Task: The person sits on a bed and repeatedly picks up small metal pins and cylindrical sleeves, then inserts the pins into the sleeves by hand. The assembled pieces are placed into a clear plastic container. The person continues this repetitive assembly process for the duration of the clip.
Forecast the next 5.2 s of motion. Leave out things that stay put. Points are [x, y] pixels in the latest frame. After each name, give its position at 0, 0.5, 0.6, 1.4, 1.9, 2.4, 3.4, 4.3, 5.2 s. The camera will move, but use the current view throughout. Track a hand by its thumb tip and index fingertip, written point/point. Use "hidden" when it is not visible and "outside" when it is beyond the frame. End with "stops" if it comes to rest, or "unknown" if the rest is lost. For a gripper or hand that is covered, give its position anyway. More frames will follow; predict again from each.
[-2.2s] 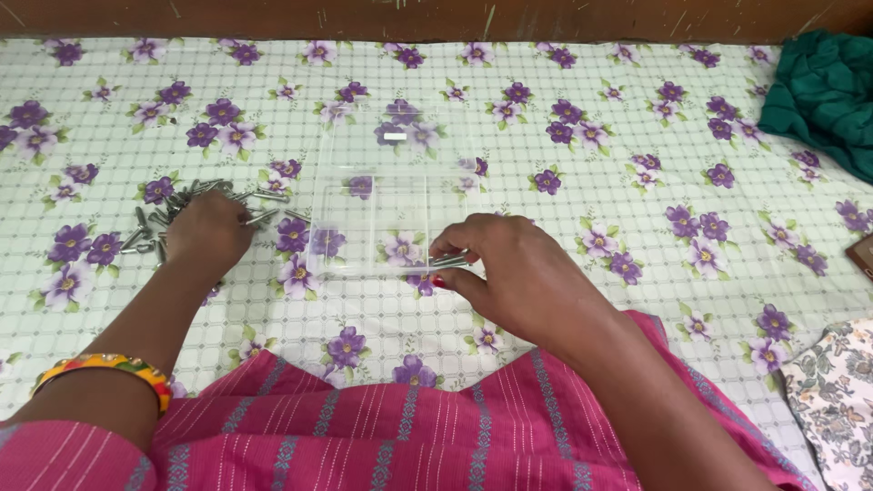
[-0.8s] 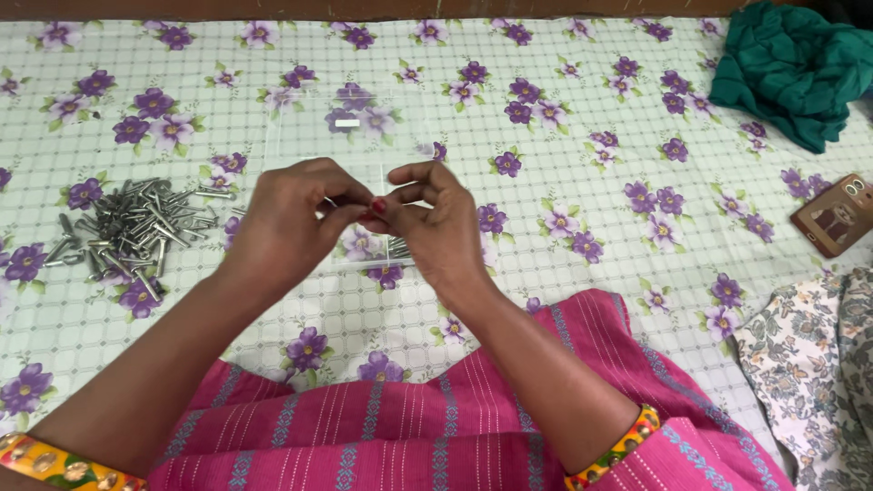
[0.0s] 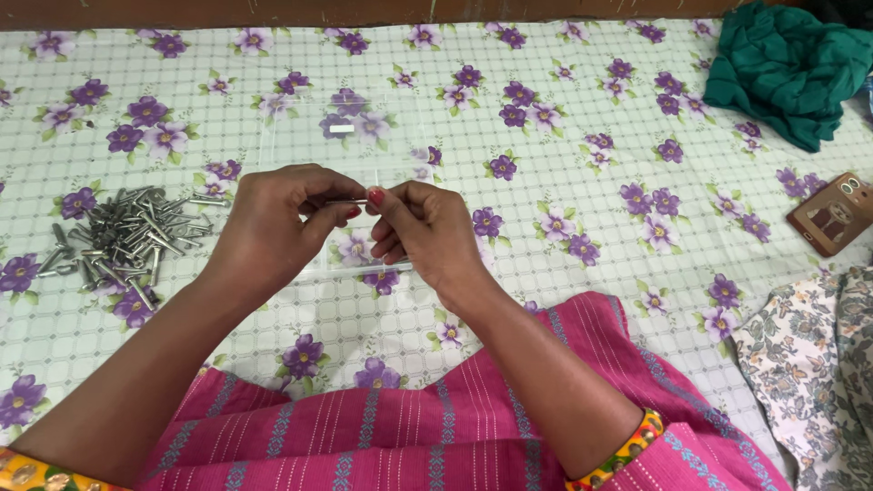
left hand: [351, 206]/[359, 192] [346, 202]/[353, 188] [347, 202]/[354, 189] [349, 206]/[357, 191] [343, 202]/[352, 190] [336, 207]/[348, 199] [334, 213]/[343, 204] [343, 213]/[349, 201] [338, 203]/[350, 195]
right hand: [377, 194]/[372, 215] [379, 199]/[365, 202] [376, 199]/[368, 197] [375, 204]/[371, 197] [385, 197]/[382, 197] [388, 236]/[389, 213] [370, 198]/[363, 206] [363, 212]/[366, 206] [367, 208]/[365, 202]

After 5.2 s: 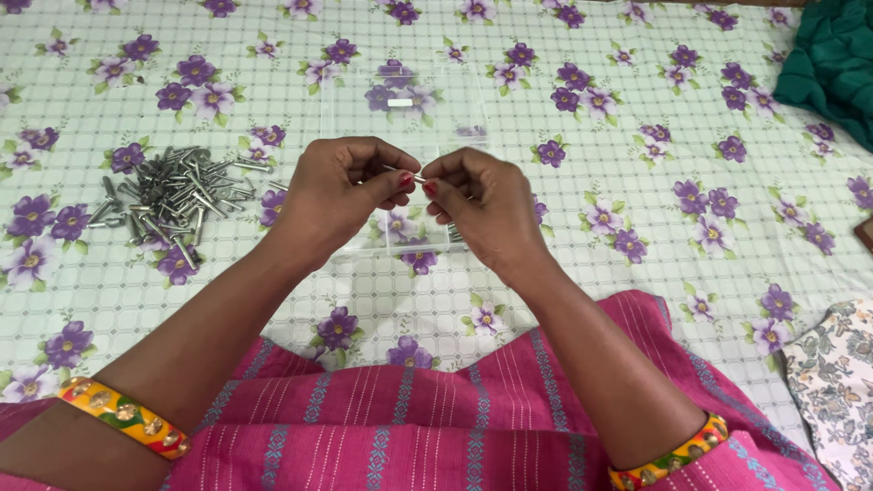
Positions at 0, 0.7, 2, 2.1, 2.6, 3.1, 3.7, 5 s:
silver metal pin: [408, 175] [410, 175] [414, 176] [416, 179] [427, 180] [427, 183] [431, 198] [420, 241]
left hand: [403, 176]/[414, 170] [402, 177]/[411, 168] [399, 178]/[408, 165] [402, 180]/[408, 168] [404, 180]/[411, 169] [405, 179]/[410, 172] [411, 206]/[418, 198] [408, 236]/[404, 231]
right hand: [429, 184]/[426, 178] [424, 185]/[417, 186] [436, 178]/[423, 180] [430, 186]/[424, 183] [433, 187]/[429, 177] [436, 188]/[436, 176] [430, 203]/[432, 187] [445, 231]/[441, 221]

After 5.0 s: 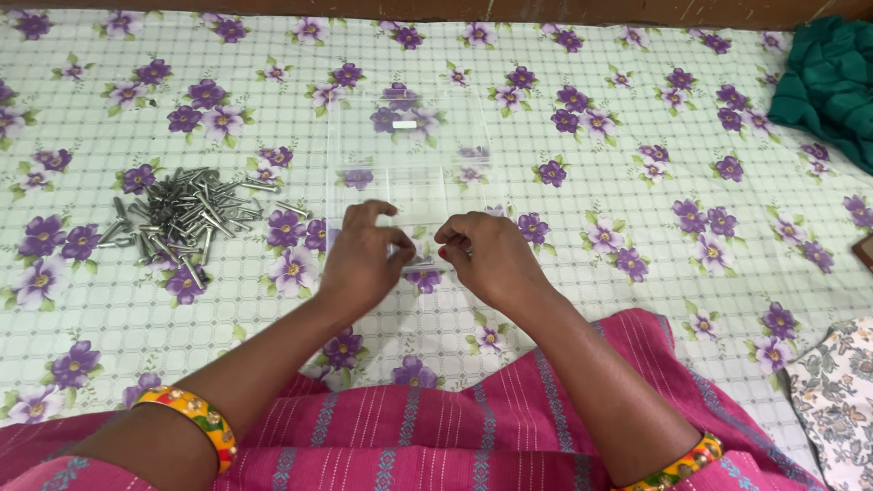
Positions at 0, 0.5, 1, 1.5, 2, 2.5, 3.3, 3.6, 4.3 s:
silver metal pin: hidden hidden hidden [380, 209] [413, 216] [437, 188] [427, 183] [427, 177] [427, 176]
left hand: [410, 255]/[406, 250] [224, 214]/[224, 177] [224, 229]/[212, 218] [362, 204]/[365, 192] [420, 199]/[427, 176] [429, 204]/[448, 181] [415, 175]/[416, 168] [408, 176]/[411, 163] [407, 176]/[412, 165]
right hand: [446, 251]/[443, 241] [438, 265]/[438, 250] [435, 268]/[435, 252] [430, 223]/[428, 199] [428, 228]/[417, 210] [444, 191]/[440, 194] [439, 188]/[437, 180] [437, 187]/[430, 178] [434, 194]/[419, 204]

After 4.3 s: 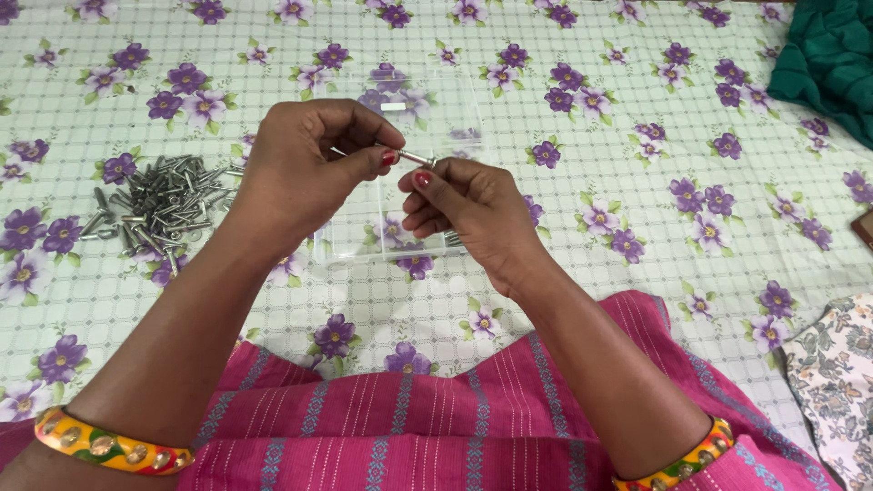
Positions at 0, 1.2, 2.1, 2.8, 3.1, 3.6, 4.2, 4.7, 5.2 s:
silver metal pin: [411, 155] [408, 166] [406, 161] [405, 158] [409, 164] [423, 171] [411, 163] [419, 166] [400, 160]
left hand: [389, 156]/[395, 144] [395, 165]/[402, 150] [395, 160]/[406, 150] [404, 166]/[412, 155] [400, 168]/[405, 156] [399, 158]/[405, 156] [401, 158]/[403, 146] [391, 161]/[399, 153] [394, 165]/[401, 154]
right hand: [419, 174]/[404, 187] [420, 175]/[406, 182] [414, 176]/[410, 180] [429, 168]/[417, 177] [424, 171]/[418, 171] [421, 181]/[435, 171] [427, 169]/[412, 174] [424, 169]/[421, 162] [427, 171]/[412, 167]

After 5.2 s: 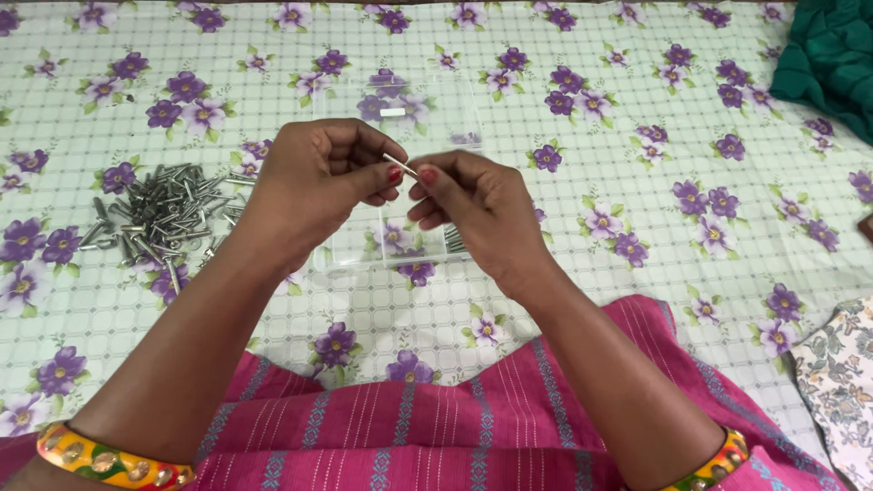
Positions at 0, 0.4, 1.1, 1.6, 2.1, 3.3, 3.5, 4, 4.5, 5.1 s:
silver metal pin: [402, 166] [401, 171] [408, 170] [406, 188] [403, 175] [394, 172] [411, 169] [411, 178] [403, 180] [405, 187]
left hand: [396, 171]/[404, 160] [396, 172]/[401, 159] [392, 173]/[397, 157] [391, 180]/[400, 168] [398, 180]/[407, 169] [377, 165]/[375, 171] [385, 173]/[390, 171] [398, 176]/[395, 175] [383, 180]/[390, 181] [395, 189]/[391, 189]
right hand: [430, 177]/[415, 173] [422, 182]/[406, 180] [440, 160]/[420, 168] [418, 193]/[425, 160] [427, 180]/[413, 178] [409, 177]/[403, 170] [420, 170]/[419, 166] [425, 178]/[419, 175] [414, 182]/[413, 179] [409, 198]/[411, 185]

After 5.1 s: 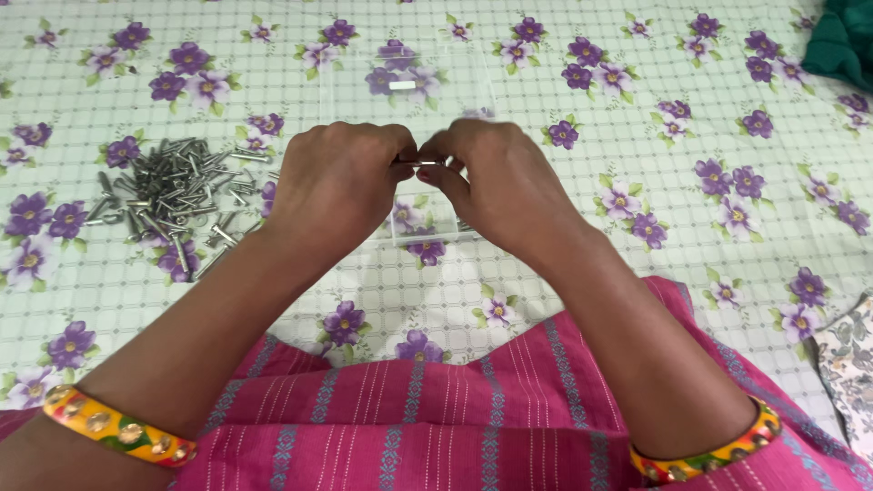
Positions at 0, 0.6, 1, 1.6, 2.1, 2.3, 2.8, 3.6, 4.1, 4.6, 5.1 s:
left hand: [410, 165]/[405, 165] [401, 173]/[401, 173] [391, 170]/[402, 170] [389, 162]/[394, 164] [387, 167]/[398, 168] [381, 169]/[399, 168] [396, 174]/[394, 177] [401, 164]/[403, 166] [396, 171]/[400, 174] [395, 164]/[395, 165] [408, 155]/[396, 145]
right hand: [425, 174]/[426, 161] [433, 169]/[437, 165] [432, 173]/[436, 168] [427, 169]/[428, 165] [424, 170]/[425, 167] [424, 171]/[429, 163] [424, 167]/[429, 161] [428, 166]/[427, 165] [426, 172]/[434, 167] [421, 186]/[435, 171] [430, 155]/[425, 143]

